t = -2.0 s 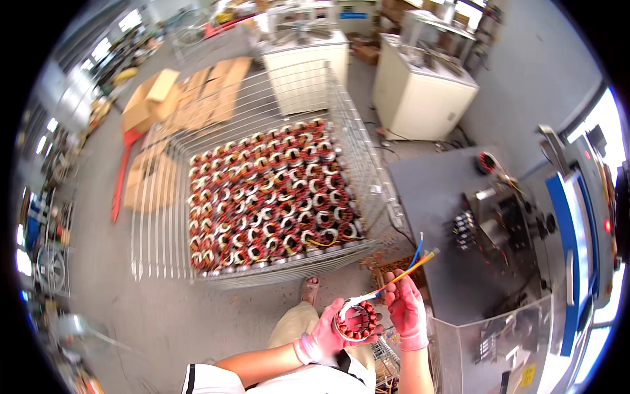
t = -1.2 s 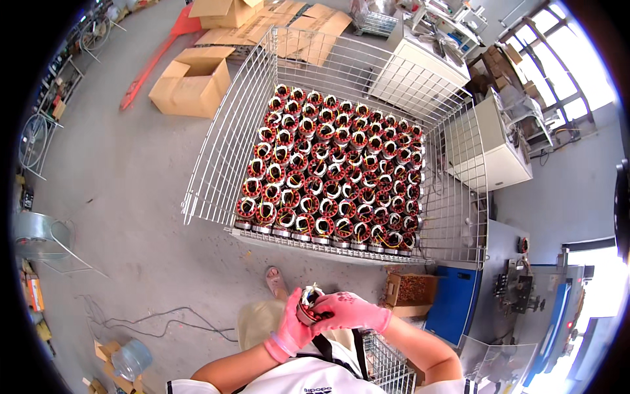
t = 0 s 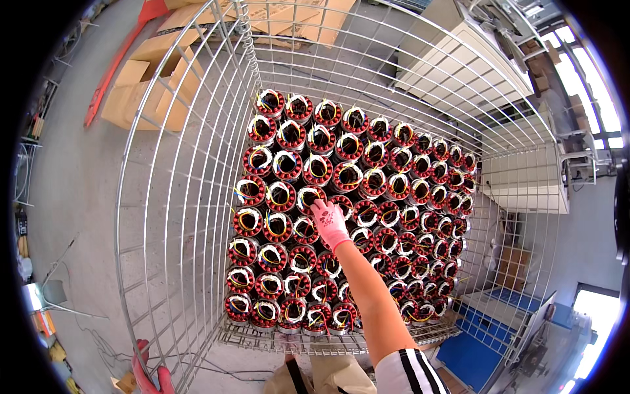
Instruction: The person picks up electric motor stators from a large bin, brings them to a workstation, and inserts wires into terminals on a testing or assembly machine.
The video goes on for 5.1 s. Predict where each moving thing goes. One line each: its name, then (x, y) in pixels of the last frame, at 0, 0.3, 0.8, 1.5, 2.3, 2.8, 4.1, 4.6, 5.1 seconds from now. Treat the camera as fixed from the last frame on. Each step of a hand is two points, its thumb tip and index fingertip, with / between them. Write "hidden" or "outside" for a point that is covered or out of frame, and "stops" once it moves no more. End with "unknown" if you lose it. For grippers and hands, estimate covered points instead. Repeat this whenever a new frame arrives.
left hand: (166, 370)/(141, 346) (165, 372)/(145, 347) (156, 358)/(138, 332) outside/(374, 390) outside outside (520, 388)/outside (513, 392)/(512, 387) (570, 298)/(566, 300)
right hand: (314, 219)/(312, 212) (307, 221)/(311, 212) (320, 273)/(321, 262) outside outside outside outside outside outside/(514, 392)

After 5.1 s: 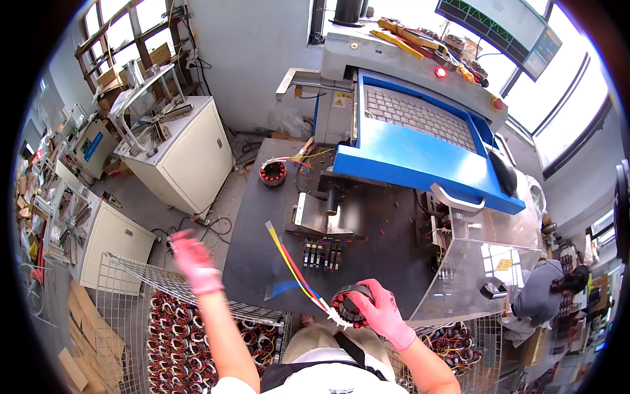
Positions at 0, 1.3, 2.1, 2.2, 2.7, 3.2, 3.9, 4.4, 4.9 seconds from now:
red-wound motor stator with lead wires: (352, 305) (324, 203) stops
left hand: (179, 238)/(188, 236) (298, 259)/(297, 250) (314, 290)/(312, 268) (314, 290)/(312, 269) (282, 249)/(270, 234) (309, 279)/(306, 262) (288, 244)/(282, 236) (311, 280)/(313, 266) (303, 287)/(302, 267)
right hand: (353, 294)/(356, 287) (325, 206)/(334, 189) (317, 237)/(319, 237) (317, 238)/(318, 238) (317, 236)/(319, 236) (314, 239)/(317, 241) (314, 243)/(318, 241) (299, 234)/(298, 239) (309, 240)/(313, 239)

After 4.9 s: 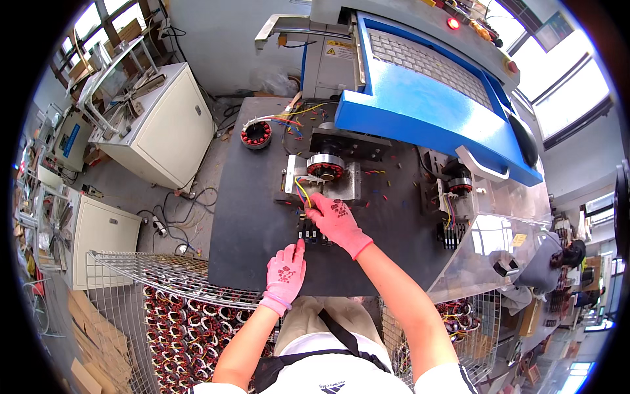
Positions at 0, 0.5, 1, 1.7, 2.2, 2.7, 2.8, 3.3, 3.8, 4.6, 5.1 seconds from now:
red-wound motor stator with lead wires: (460, 185) (460, 185) (460, 185) (460, 185) (460, 185) (451, 185) (453, 187) (444, 315) (379, 390) outside (204, 368)
clear sliding safety cover with yellow label: (491, 247) (491, 247) (459, 225) (324, 221) (298, 218) stops
left hand: (302, 262)/(301, 240) (291, 253)/(278, 232) (278, 263)/(267, 251) (381, 328)/(374, 317) (441, 278)/(442, 256) (443, 265)/(443, 245) (446, 264)/(447, 244) (439, 307)/(450, 295) (354, 393)/(379, 373) outside outside
right hand: (308, 210)/(312, 207) (324, 224)/(324, 212) (517, 271)/(506, 272) (408, 304)/(402, 299) (420, 268)/(419, 253) (459, 192)/(462, 178) (457, 190)/(459, 173) (455, 281)/(442, 275) (382, 370)/(372, 364) outside (214, 377)/(210, 373)

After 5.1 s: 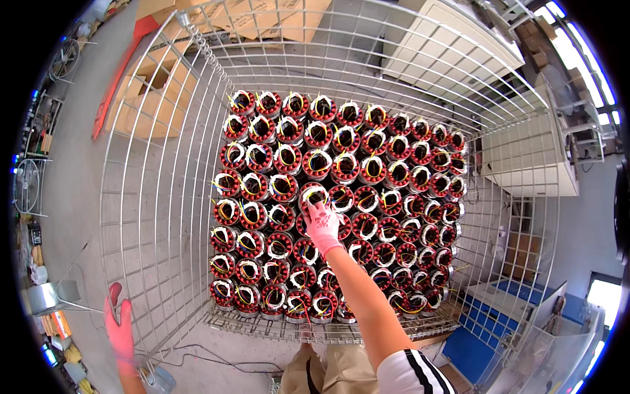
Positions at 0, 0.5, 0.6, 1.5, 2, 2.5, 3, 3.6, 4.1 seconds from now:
left hand: (124, 305)/(113, 287) (124, 314)/(114, 294) (124, 314)/(114, 294) (122, 258)/(94, 239) outside outside outside outside outside
right hand: (305, 217)/(311, 210) (305, 209)/(312, 204) (305, 209)/(312, 203) (365, 363)/(368, 358) outside outside outside outside outside

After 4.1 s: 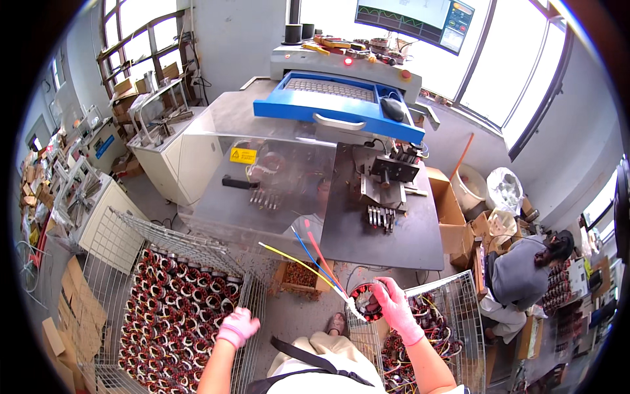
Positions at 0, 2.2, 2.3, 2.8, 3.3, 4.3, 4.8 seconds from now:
red-wound motor stator with lead wires: (368, 301) (384, 177) (386, 177) (382, 181) (384, 181) (387, 173) (383, 180)
left hand: (255, 312)/(249, 305) (376, 218)/(370, 212) (383, 226)/(377, 220) (371, 255)/(371, 238) (342, 197)/(341, 201) (372, 196)/(373, 198) (370, 249)/(370, 234)
right hand: (376, 287)/(375, 282) (376, 196)/(378, 194) (366, 205)/(365, 212) (377, 206)/(377, 208) (378, 207)/(380, 208) (363, 185)/(360, 195) (374, 204)/(377, 203)

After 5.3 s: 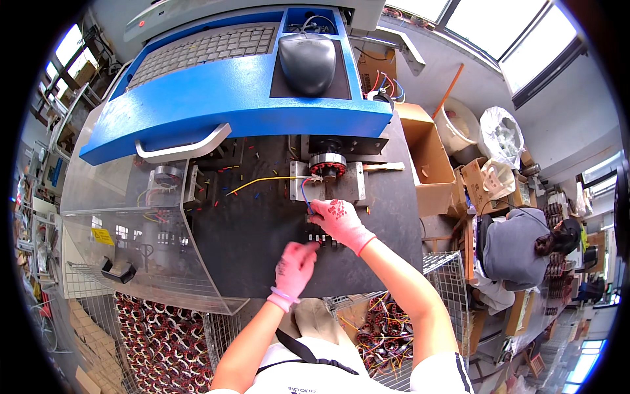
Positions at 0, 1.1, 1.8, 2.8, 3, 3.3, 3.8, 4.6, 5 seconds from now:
red-wound motor stator with lead wires: (167, 176) (167, 176) (167, 176) (167, 176) (167, 176) (167, 176) (177, 173) (210, 385) outside
clear sliding safety cover with yellow label: (130, 238) (130, 238) (137, 238) (358, 209) (319, 247) stops
left hand: (314, 252)/(310, 237) (313, 267)/(309, 243) (270, 326)/(271, 310) (182, 257)/(168, 238) (189, 257)/(175, 236) (187, 259)/(176, 242) (186, 259)/(177, 240) (190, 386)/(200, 365) outside
right hand: (312, 218)/(317, 212) (313, 219)/(320, 214) (222, 314)/(221, 301) (472, 278)/(470, 272) (187, 310)/(182, 285) (163, 235)/(169, 205) (174, 176)/(173, 162) (174, 346)/(171, 337) outside

